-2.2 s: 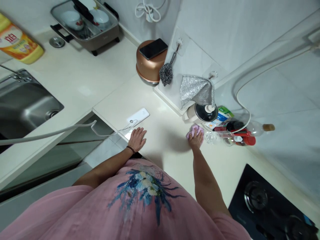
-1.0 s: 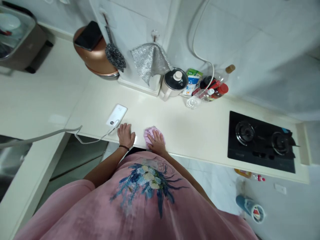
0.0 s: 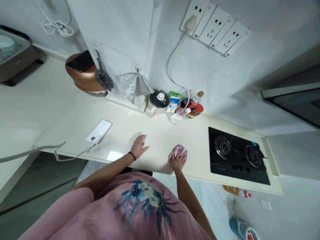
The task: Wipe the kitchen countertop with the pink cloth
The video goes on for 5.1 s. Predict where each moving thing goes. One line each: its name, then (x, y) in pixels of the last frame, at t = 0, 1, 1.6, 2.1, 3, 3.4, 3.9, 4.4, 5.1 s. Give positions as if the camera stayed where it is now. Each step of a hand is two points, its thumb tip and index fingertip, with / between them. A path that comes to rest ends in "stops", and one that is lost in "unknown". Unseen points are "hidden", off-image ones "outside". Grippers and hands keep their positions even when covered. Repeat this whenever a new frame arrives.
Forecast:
pink cloth: (178, 153) (177, 153) (178, 153) (178, 153) (146, 140) (145, 145) (140, 121) (127, 145) (157, 135)
clear plastic bottle: (179, 117) (177, 119) (149, 141) (138, 123) (123, 116) stops
left hand: (148, 146)/(146, 136) (179, 127)/(176, 115) (146, 146)/(151, 138) (139, 130)/(135, 117) (115, 146)/(115, 140) (110, 151)/(110, 146) (109, 151)/(111, 145) (109, 152)/(111, 144) (108, 150)/(109, 142)
right hand: (173, 154)/(180, 151) (172, 155)/(178, 151) (173, 155)/(179, 150) (173, 155)/(179, 150) (142, 148)/(145, 138) (142, 153)/(141, 144) (135, 124)/(138, 118) (124, 153)/(122, 143) (152, 140)/(156, 133)

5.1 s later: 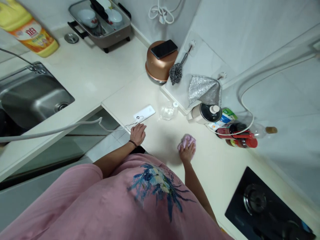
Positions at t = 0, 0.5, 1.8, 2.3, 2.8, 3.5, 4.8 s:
pink cloth: (187, 143) (183, 150) (182, 126) (214, 144) (203, 135) (206, 152) (181, 152)
right hand: (181, 146)/(186, 140) (177, 152)/(183, 146) (176, 129)/(179, 122) (208, 141)/(213, 138) (199, 134)/(205, 133) (202, 150)/(207, 149) (175, 154)/(182, 149)

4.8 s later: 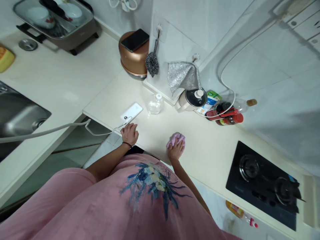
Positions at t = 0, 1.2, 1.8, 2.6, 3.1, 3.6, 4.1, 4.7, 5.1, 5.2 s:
pink cloth: (176, 141) (180, 147) (162, 139) (167, 144) (180, 132) (169, 144) (179, 134) (197, 153) stops
clear plastic bottle: (156, 105) (156, 105) (156, 105) (156, 105) (156, 105) (156, 105) (156, 105) (156, 105) (157, 104) (161, 109)
left hand: (136, 132)/(136, 125) (136, 132)/(137, 126) (136, 132)/(137, 126) (139, 134)/(144, 126) (141, 134)/(146, 127) (142, 134)/(145, 127) (142, 134)/(145, 127) (155, 119)/(144, 105) (160, 112)/(153, 99) (162, 118)/(159, 104)
right hand: (171, 144)/(177, 139) (176, 151)/(180, 145) (158, 145)/(159, 136) (162, 150)/(163, 141) (174, 133)/(180, 129) (164, 149)/(165, 141) (174, 137)/(180, 131) (192, 154)/(198, 151) stops

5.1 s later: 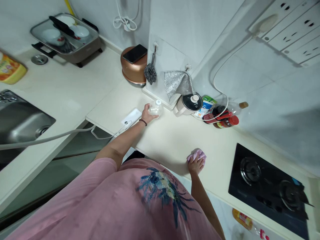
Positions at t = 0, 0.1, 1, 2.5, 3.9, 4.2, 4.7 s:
pink cloth: (197, 157) (196, 157) (197, 157) (163, 114) (187, 127) (175, 130) (153, 136)
clear plastic bottle: (155, 109) (159, 114) (155, 110) (150, 106) stops
left hand: (158, 116)/(152, 104) (160, 122)/(157, 109) (158, 118)/(152, 105) (140, 137)/(143, 131) stops
right hand: (192, 157)/(198, 155) (192, 158)/(198, 155) (192, 157)/(199, 155) (158, 117)/(161, 110) (179, 127)/(182, 123) unknown

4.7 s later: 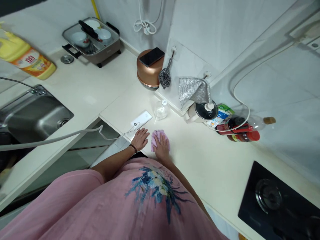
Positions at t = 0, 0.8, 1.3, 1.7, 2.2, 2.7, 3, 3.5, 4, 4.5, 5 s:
pink cloth: (160, 140) (183, 146) (165, 149) (202, 179) (158, 148) (177, 162) (198, 169) (169, 146) (164, 146) (152, 131) (157, 136)
left hand: (147, 140)/(150, 134) (147, 140)/(150, 134) (147, 140)/(150, 133) (147, 140)/(150, 134) (147, 140)/(150, 134) (147, 140)/(150, 134) (148, 140)/(150, 134) (147, 139)/(149, 134) (168, 155)/(171, 149) (154, 135)/(158, 133) (158, 140)/(162, 135)
right hand: (155, 146)/(156, 136) (177, 148)/(184, 144) (158, 157)/(159, 147) (196, 178)/(205, 177) (154, 157)/(151, 148) (172, 168)/(172, 159) (193, 170)/(200, 166) (163, 151)/(167, 142) (192, 171)/(200, 169) (190, 171)/(197, 168) (190, 171)/(197, 167)

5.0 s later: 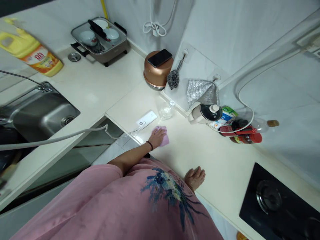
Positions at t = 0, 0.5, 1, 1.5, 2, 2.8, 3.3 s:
pink cloth: (161, 135) (153, 134) (154, 131) (153, 132) (153, 131) (165, 137) (166, 122)
clear plastic bottle: (167, 110) (167, 110) (167, 110) (175, 128) (178, 155) (215, 166) (215, 166)
left hand: (162, 139)/(167, 135) (156, 136)/(160, 131) (155, 134)/(158, 129) (155, 134)/(158, 129) (155, 134)/(158, 129) (167, 142)/(170, 136) (171, 125)/(173, 121)
right hand: (193, 171)/(200, 167) (193, 171)/(200, 167) (162, 119)/(178, 115) (181, 125)/(185, 121) (178, 149)/(179, 152) (210, 167)/(224, 169) (202, 182)/(210, 182)

